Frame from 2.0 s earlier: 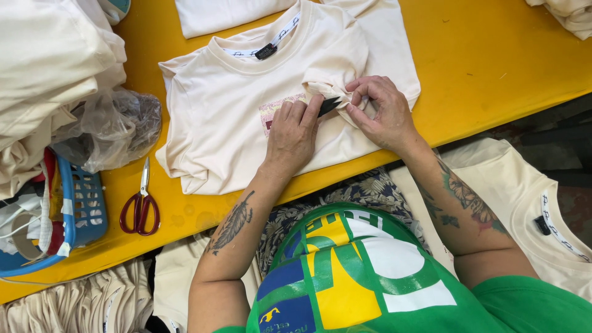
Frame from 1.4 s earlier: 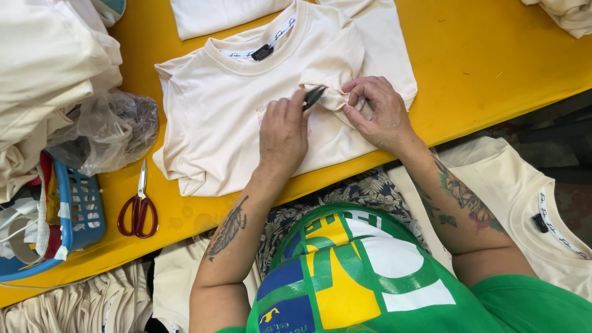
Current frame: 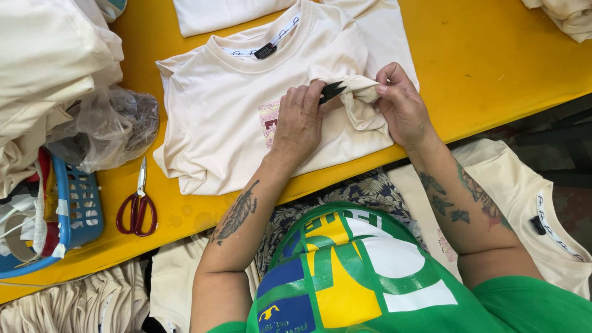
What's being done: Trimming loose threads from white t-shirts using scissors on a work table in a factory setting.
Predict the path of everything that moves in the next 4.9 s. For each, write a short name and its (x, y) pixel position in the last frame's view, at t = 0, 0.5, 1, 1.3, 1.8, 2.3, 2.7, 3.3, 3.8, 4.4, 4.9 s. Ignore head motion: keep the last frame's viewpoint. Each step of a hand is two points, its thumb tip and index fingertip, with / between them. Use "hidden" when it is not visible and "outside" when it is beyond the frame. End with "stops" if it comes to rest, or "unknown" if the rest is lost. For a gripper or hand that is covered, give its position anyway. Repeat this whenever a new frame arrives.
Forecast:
black thread snips: (329, 92) (332, 90) (335, 89) (213, 98) (151, 167) (170, 150) (190, 157) (191, 145) (186, 148) (188, 149) (143, 142)
cream FUBU print t-shirt: (272, 106) (272, 107) (273, 106) (287, 103) (285, 103) (280, 102) (281, 103) (284, 103) (285, 104) (287, 102) (289, 101)
left hand: (326, 103)/(324, 80) (322, 100)/(326, 78) (322, 99)/(327, 76) (223, 107)/(207, 87) (176, 162)/(166, 161) (187, 146)/(182, 134) (195, 159)/(177, 140) (196, 151)/(181, 137) (193, 153)/(175, 137) (196, 146)/(185, 132) (166, 132)/(164, 129)
right hand: (381, 86)/(384, 84) (379, 89)/(383, 86) (377, 91)/(381, 87) (441, 65)/(449, 62) (206, 177)/(198, 164) (198, 121)/(192, 124) (199, 119)/(204, 121) (200, 122)/(206, 121) (202, 122)/(207, 121) (209, 105)/(205, 104) (208, 106)/(204, 108)

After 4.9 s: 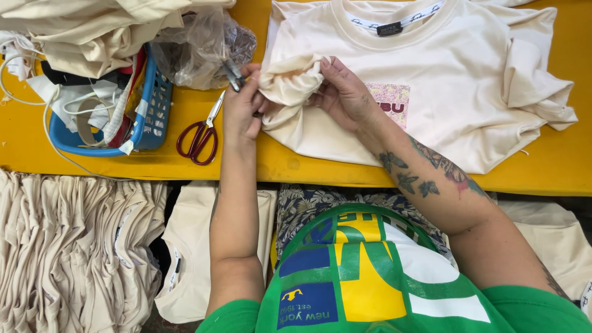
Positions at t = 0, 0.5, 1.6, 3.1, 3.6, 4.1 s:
black thread snips: (234, 76) (245, 91) (287, 96) (114, 119) hidden hidden
cream FUBU print t-shirt: (387, 90) (388, 90) (387, 89) (408, 95) (222, 238) outside
left hand: (258, 75)/(258, 70) (259, 80)/(256, 70) (285, 103)/(283, 81) (152, 110)/(144, 97) unknown
right hand: (321, 63)/(313, 64) (322, 63)/(320, 53) (302, 91)/(303, 47) unknown

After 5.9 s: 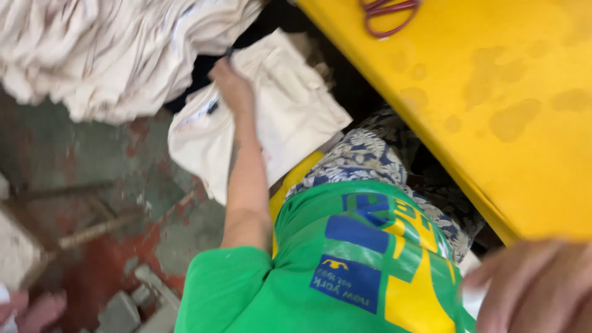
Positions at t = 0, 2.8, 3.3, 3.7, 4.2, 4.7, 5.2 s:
black thread snips: (227, 57) hidden hidden outside (550, 87) (513, 53) outside
cream FUBU print t-shirt: (264, 116) (292, 140) stops

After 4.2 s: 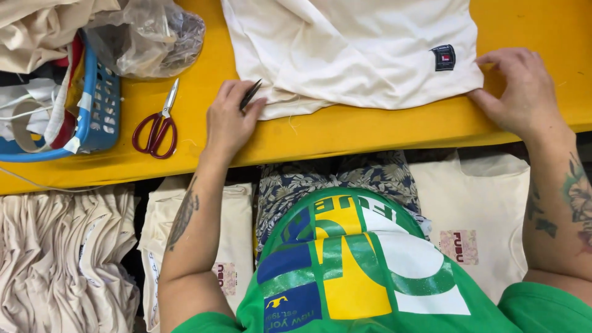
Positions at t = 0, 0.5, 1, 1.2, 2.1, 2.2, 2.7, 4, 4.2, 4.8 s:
black thread snips: (250, 94) (214, 102) (144, 44) (204, 115) (188, 143) (203, 137) (248, 107) (274, 108) (279, 108) (258, 102)
cream t-shirt with black hem label: (356, 51) (353, 50) (362, 29) (343, 61) (330, 70) (332, 69) (352, 61) (358, 59) stops
left hand: (265, 100)/(255, 86) (221, 108)/(219, 100) (156, 58)/(150, 45) (204, 123)/(201, 108) (203, 140)/(195, 131) (223, 139)/(210, 125) (252, 119)/(244, 92) (276, 119)/(269, 101) (278, 118)/(271, 102) (261, 109)/(257, 104)
right hand: (471, 90)/(481, 64) (513, 61)/(520, 58) (547, 20)/(553, 18) (483, 90)/(497, 65) (323, 108)/(323, 104) (344, 76)/(342, 76) (327, 95)/(327, 82) (283, 92)/(286, 93) (286, 87)/(288, 88) (294, 70)/(293, 69)

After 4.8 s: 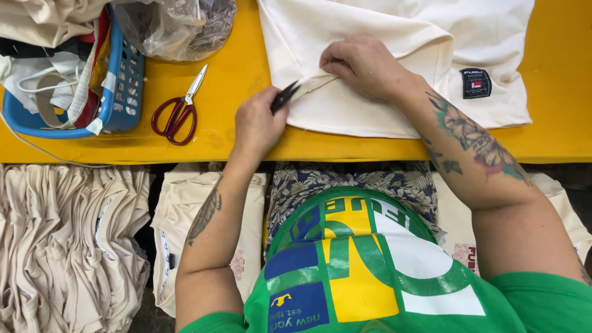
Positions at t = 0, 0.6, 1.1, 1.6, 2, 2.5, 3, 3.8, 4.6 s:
black thread snips: (284, 96) (301, 91) (302, 91) (267, 86) (300, 149) (283, 108) (282, 109) (286, 108) (282, 103)
cream t-shirt with black hem label: (398, 57) (396, 59) (395, 62) (390, 59) (391, 71) (388, 70) (391, 71) (397, 70) (399, 72)
left hand: (287, 104)/(283, 98) (302, 102)/(299, 76) (298, 100)/(300, 80) (283, 93)/(274, 71) (313, 150)/(311, 148) (298, 112)/(288, 124) (297, 109)/(288, 125) (312, 110)/(309, 107) (312, 109)/(305, 105)
right hand: (326, 66)/(325, 65) (313, 85)/(314, 79) (320, 78)/(320, 74) (472, 41)/(480, 28) (447, 125)/(461, 122) (515, 61)/(520, 64) (488, 78)/(500, 69) (320, 100)/(319, 101) (321, 106)/(320, 113)

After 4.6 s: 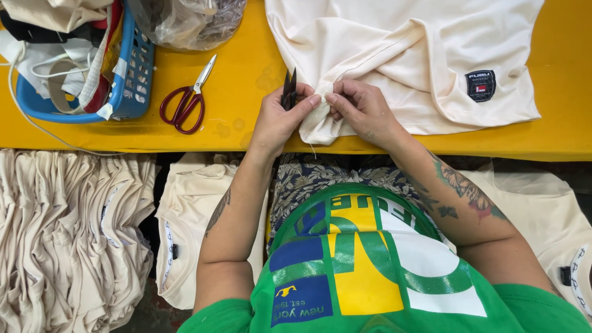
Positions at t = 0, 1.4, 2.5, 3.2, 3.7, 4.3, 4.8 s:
black thread snips: (289, 91) (309, 115) (247, 125) (100, 172) (84, 143) (98, 143) (200, 98)
cream t-shirt with black hem label: (407, 60) (406, 64) (407, 61) (381, 54) stops
small piece of white tape: hidden hidden hidden (91, 120) (94, 122) (127, 120) (234, 91)
left hand: (319, 97)/(312, 93) (316, 107)/(316, 101) (261, 118)/(253, 97) (106, 166)/(98, 154) (88, 134)/(83, 125) (121, 126)/(121, 124) (225, 95)/(226, 96)
right hand: (328, 95)/(327, 102) (323, 103)/(323, 105) (295, 109)/(309, 105) (113, 119)/(101, 115) (94, 114)/(100, 110) (126, 110)/(133, 108) (238, 82)/(243, 81)

